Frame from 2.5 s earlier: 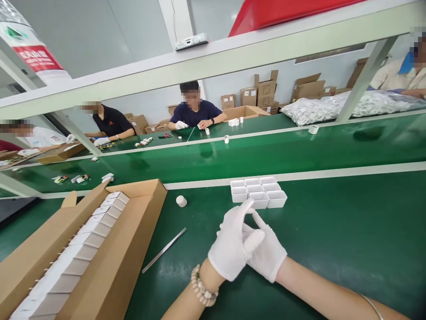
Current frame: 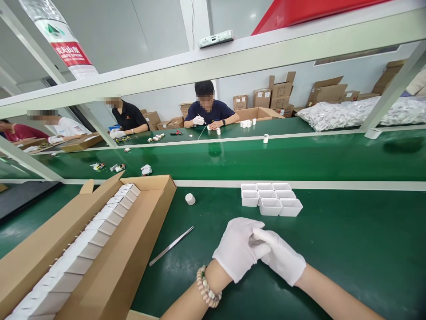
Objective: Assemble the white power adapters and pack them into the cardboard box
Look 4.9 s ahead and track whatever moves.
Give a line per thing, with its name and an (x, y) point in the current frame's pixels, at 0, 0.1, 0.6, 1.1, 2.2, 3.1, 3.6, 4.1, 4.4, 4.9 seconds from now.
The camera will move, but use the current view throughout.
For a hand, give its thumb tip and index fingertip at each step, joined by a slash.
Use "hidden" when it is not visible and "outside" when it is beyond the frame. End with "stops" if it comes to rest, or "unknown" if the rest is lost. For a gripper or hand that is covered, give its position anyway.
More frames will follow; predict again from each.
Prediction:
small white round pad: hidden hidden hidden hidden hidden hidden hidden (240, 222) (178, 213) (178, 214)
left hand: (271, 247)/(265, 227) (270, 246)/(264, 227) (268, 245)/(266, 230) (270, 244)/(269, 234) (274, 244)/(267, 238) (274, 251)/(268, 228) (269, 242)/(266, 230) (249, 227)/(248, 217) (189, 210)/(190, 208) (178, 212)/(176, 207)
right hand: (253, 228)/(243, 242) (252, 230)/(245, 248) (251, 230)/(250, 255) (250, 231)/(241, 242) (250, 234)/(245, 248) (254, 229)/(254, 247) (253, 231)/(253, 247) (261, 214)/(245, 233) (255, 218)/(246, 237) (251, 222)/(245, 241)

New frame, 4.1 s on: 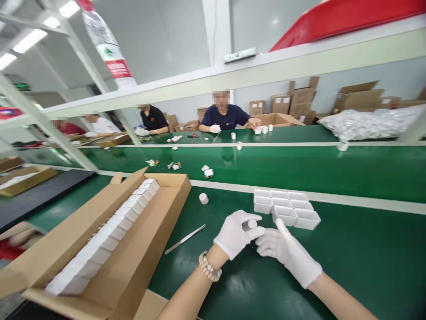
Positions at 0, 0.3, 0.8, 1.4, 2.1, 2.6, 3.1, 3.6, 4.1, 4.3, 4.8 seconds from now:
white plastic adapter housing: (263, 204) (263, 204) (263, 204) (262, 206) (258, 244) (250, 235) (259, 236) (271, 237) (291, 250) (287, 257) (275, 257)
circuit board with wired white plug cover: (208, 172) (208, 172) (208, 172) (208, 172) (208, 172) (235, 165) (261, 159) (254, 221) (255, 237) (251, 234) (244, 219)
small white round pad: (252, 224) (194, 208) (194, 209) (192, 205) stops
left hand: (261, 230)/(260, 220) (203, 207)/(204, 205) (193, 207)/(191, 203) (262, 208)/(261, 203) unknown
right hand: (274, 219)/(256, 236) (267, 222)/(257, 239) (263, 226)/(255, 244) (256, 238)/(249, 242) (254, 273)/(246, 243) (240, 214)/(235, 212) unknown

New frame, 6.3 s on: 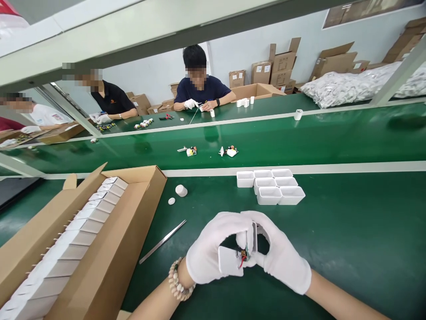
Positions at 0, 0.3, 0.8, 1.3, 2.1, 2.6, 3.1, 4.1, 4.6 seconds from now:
white plastic adapter housing: (252, 239) (253, 238) (253, 240) (253, 240) (252, 240) (252, 240) (252, 234) (254, 241) (257, 247)
circuit board with wired white plug cover: (240, 252) (242, 253) (244, 253) (244, 253) (244, 252) (246, 250) (248, 244) (250, 243) (256, 255)
left hand: (253, 274)/(254, 228) (257, 272)/(260, 232) (255, 267)/(261, 231) (256, 268)/(262, 230) (260, 269)/(263, 228) (259, 267)/(263, 228) (257, 267)/(252, 215) (255, 258)/(259, 222) (256, 258)/(265, 232)

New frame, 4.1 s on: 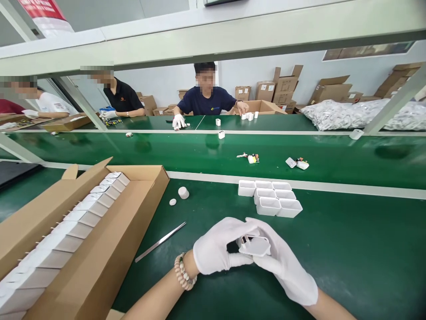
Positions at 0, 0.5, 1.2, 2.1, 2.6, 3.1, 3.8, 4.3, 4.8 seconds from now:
circuit board with wired white plug cover: (252, 246) (258, 257) (255, 249) (252, 246) (252, 245) (260, 245) (254, 286) (255, 250) (256, 246)
left hand: (256, 261)/(263, 226) (257, 261)/(268, 235) (257, 266)/(260, 223) (265, 268)/(254, 221) (265, 266)/(257, 222) (252, 245)/(262, 236) (261, 285)/(266, 232) (263, 260)/(255, 219) (262, 253)/(260, 229)
right hand: (252, 252)/(248, 221) (252, 259)/(249, 220) (250, 256)/(240, 235) (247, 249)/(243, 227) (248, 251)/(244, 229) (247, 243)/(240, 228) (252, 272)/(248, 232) (249, 248)/(247, 225) (253, 240)/(239, 228)

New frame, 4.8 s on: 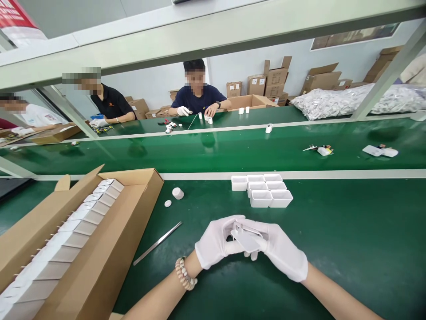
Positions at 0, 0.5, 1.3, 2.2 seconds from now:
right hand: (243, 234)/(231, 223) (243, 233)/(230, 223) (252, 232)/(234, 225) (250, 235)/(231, 227)

